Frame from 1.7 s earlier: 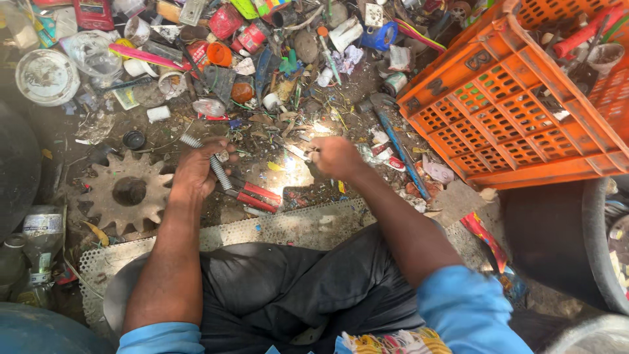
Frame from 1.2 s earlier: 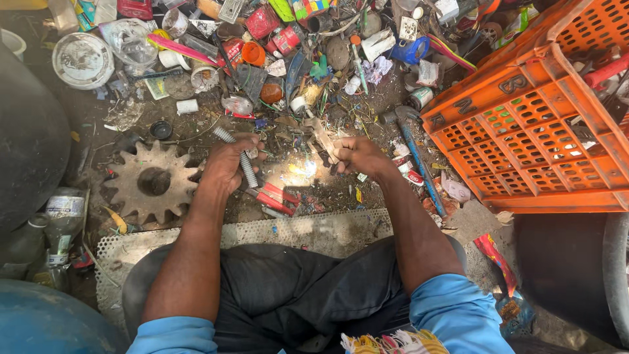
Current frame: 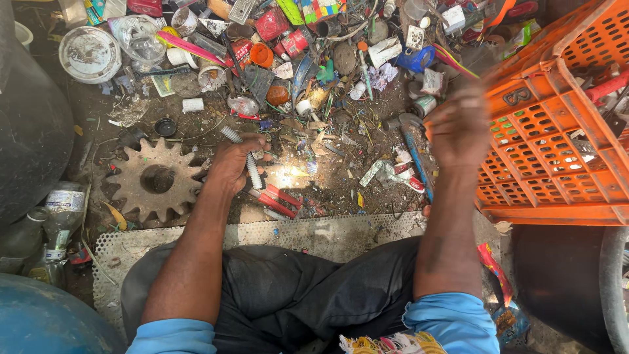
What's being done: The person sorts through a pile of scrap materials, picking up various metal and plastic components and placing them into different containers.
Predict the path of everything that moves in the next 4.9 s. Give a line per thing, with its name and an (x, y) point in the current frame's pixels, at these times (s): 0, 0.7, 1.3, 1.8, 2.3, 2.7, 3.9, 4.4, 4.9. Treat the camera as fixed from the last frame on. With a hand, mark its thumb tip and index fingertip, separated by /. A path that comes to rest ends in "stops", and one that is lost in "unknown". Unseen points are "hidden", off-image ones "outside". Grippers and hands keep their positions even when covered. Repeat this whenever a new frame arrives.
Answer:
grey corrugated hose: (248, 154) (235, 147) (214, 143) (192, 141) (187, 141) (189, 138) (208, 137) (209, 136) (214, 138)
left hand: (262, 143)/(262, 140) (247, 132)/(248, 128) (220, 125)/(223, 120) (190, 118)/(194, 113) (186, 118)/(186, 111) (191, 118)/(192, 111) (211, 121)/(212, 116) (213, 117)/(214, 114) (215, 118)/(219, 115)
right hand: (408, 127)/(405, 119) (380, 119)/(378, 114) (267, 174)/(265, 174) (396, 114)/(382, 115) (221, 189)/(213, 171) (231, 186)/(230, 180) (371, 131)/(363, 125) (343, 138)/(339, 125) (279, 148)/(274, 136)

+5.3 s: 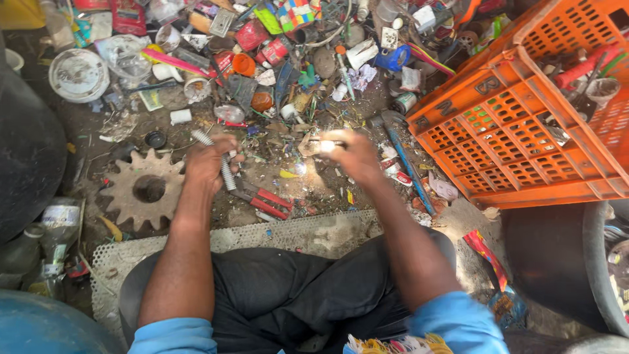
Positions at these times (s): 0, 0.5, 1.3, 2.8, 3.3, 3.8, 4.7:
grey corrugated hose: (220, 157) (226, 155) (225, 155) (238, 158) (238, 159) (254, 173) (243, 166)
white curved plastic piece: hidden hidden (333, 135) (350, 113) (331, 124) (302, 126) hidden
left hand: (237, 143)/(236, 139) (237, 141)/(234, 135) (235, 141)/(233, 137) (248, 143)/(249, 140) (250, 148)/(252, 144) (268, 152)/(276, 153) (258, 147)/(257, 143)
right hand: (325, 153)/(324, 139) (508, 212)/(528, 198) (348, 145)/(342, 149) (350, 129)/(351, 125) (333, 139)/(335, 133) (305, 135)/(300, 132) (315, 142)/(313, 136)

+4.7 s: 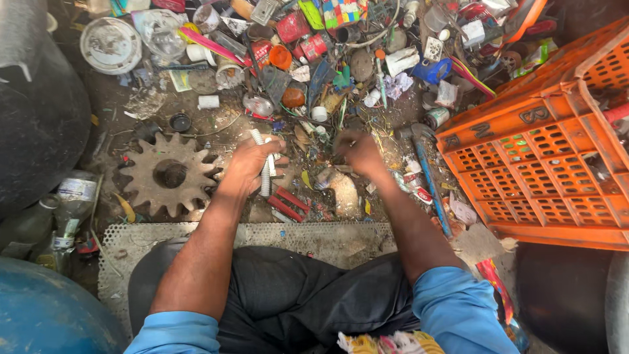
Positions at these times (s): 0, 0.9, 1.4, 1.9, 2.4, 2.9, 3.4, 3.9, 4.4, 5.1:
grey corrugated hose: (264, 162) (262, 163) (264, 161) (262, 167) (255, 157) (242, 152) (247, 154) (252, 156) (254, 155) (272, 172)
green wire: hidden hidden hidden hidden hidden hidden (413, 152) (344, 189) (320, 208) (326, 156)
left hand: (283, 145)/(281, 140) (280, 146)/(278, 140) (280, 144)/(280, 140) (279, 155)/(278, 152) (266, 138)/(266, 138) (251, 132)/(249, 132) (254, 132)/(252, 133) (259, 135)/(260, 136) (263, 137)/(262, 136) (296, 155)/(292, 153)
right hand: (340, 147)/(338, 139) (339, 162)/(334, 157) (380, 126)/(374, 124) (293, 156)/(286, 153) (353, 110)/(348, 111) (331, 112)/(321, 107) (465, 157)/(454, 152) (371, 198)/(376, 200) (303, 221)/(316, 230) (317, 159)/(313, 163)

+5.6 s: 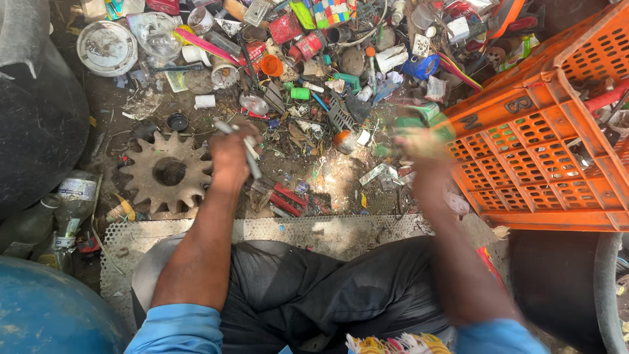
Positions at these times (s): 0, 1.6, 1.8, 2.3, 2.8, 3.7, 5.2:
grey corrugated hose: (245, 147) (254, 154) (251, 152) (252, 159) (248, 158) (248, 157) (245, 167)
grey slotted plastic piece: (339, 113) (339, 113) (339, 113) (339, 113) (326, 107) (338, 138) hidden
flat grey plastic scrap: (358, 107) (358, 107) (358, 107) (347, 101) (316, 165) stops
left hand: (257, 132)/(256, 127) (263, 134)/(264, 132) (264, 134)/(263, 132) (269, 140)/(267, 137) (265, 138)/(264, 136) (263, 137)/(260, 132) (256, 147)/(254, 143)
right hand: (410, 158)/(403, 153) (500, 99)/(484, 92) (361, 130)/(369, 113) (363, 112)/(366, 104) (319, 128)/(334, 114) (358, 122)/(353, 114) (314, 166)/(313, 146)

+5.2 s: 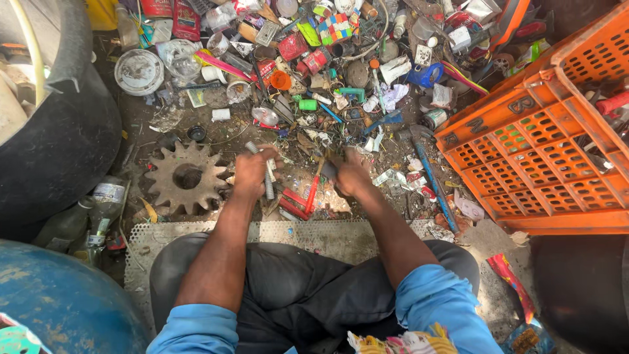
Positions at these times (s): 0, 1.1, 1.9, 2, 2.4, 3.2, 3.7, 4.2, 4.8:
grey corrugated hose: (264, 169) (269, 166) (229, 148) (199, 142) (144, 158) (210, 151) (217, 148) (257, 156) (280, 171)
flat grey plastic scrap: (330, 168) (339, 160) (292, 173) (271, 174) (220, 189) hidden hidden hidden hidden
red-handled brush: (313, 189) (313, 189) (313, 189) (313, 189) (313, 189) (313, 189) (313, 189) (313, 189) (309, 165)
left hand: (274, 151)/(273, 147) (280, 141)/(283, 145) (223, 126)/(228, 128) (199, 123)/(205, 123) (116, 128)/(122, 127) (203, 126)/(205, 125) (214, 122)/(217, 121) (268, 134)/(267, 135) (299, 152)/(298, 154)
right hand: (330, 170)/(329, 151) (350, 160)/(356, 131) (304, 173)/(302, 164) (288, 176)/(284, 165) (232, 182)/(231, 164) (212, 245)/(206, 216) (287, 117)/(289, 98) (446, 119)/(450, 106) (310, 169)/(301, 161)

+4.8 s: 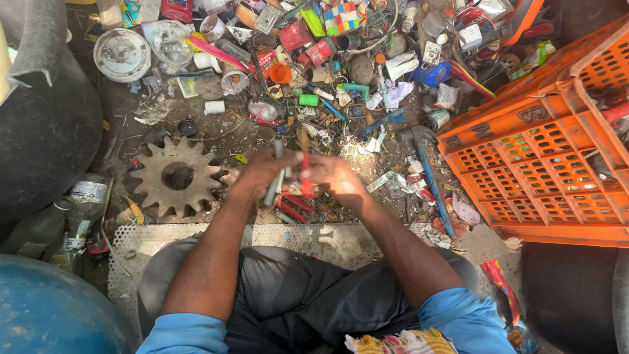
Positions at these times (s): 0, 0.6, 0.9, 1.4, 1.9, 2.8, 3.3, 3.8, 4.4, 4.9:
grey corrugated hose: (275, 172) (272, 169) (273, 168) (273, 172) (227, 161) hidden hidden hidden hidden hidden
red-handled brush: (306, 167) (289, 168) (293, 167) (293, 173) (249, 154) hidden hidden hidden hidden hidden
round white cap: hidden (349, 134) (316, 146) (300, 156) (248, 127) hidden hidden hidden hidden hidden
cream plastic tube: (311, 129) (311, 129) (311, 129) (311, 129) (311, 129) (303, 128) (238, 44) hidden hidden hidden
left hand: (296, 154)/(295, 155) (287, 155)/(289, 153) (291, 158)/(297, 142) (292, 160)/(296, 151) (230, 132)/(240, 123) (265, 140)/(268, 140) (229, 119)/(230, 120) (231, 123)/(230, 120) (243, 124)/(241, 120) (257, 131)/(256, 125)
right hand: (307, 172)/(298, 162) (349, 148)/(351, 129) (325, 138)/(314, 140) (308, 154)/(302, 161) (344, 142)/(341, 135) (309, 141)/(316, 137) (298, 84)/(300, 58) (266, 130)/(271, 99) (506, 85)/(493, 82) (382, 118)/(374, 110)

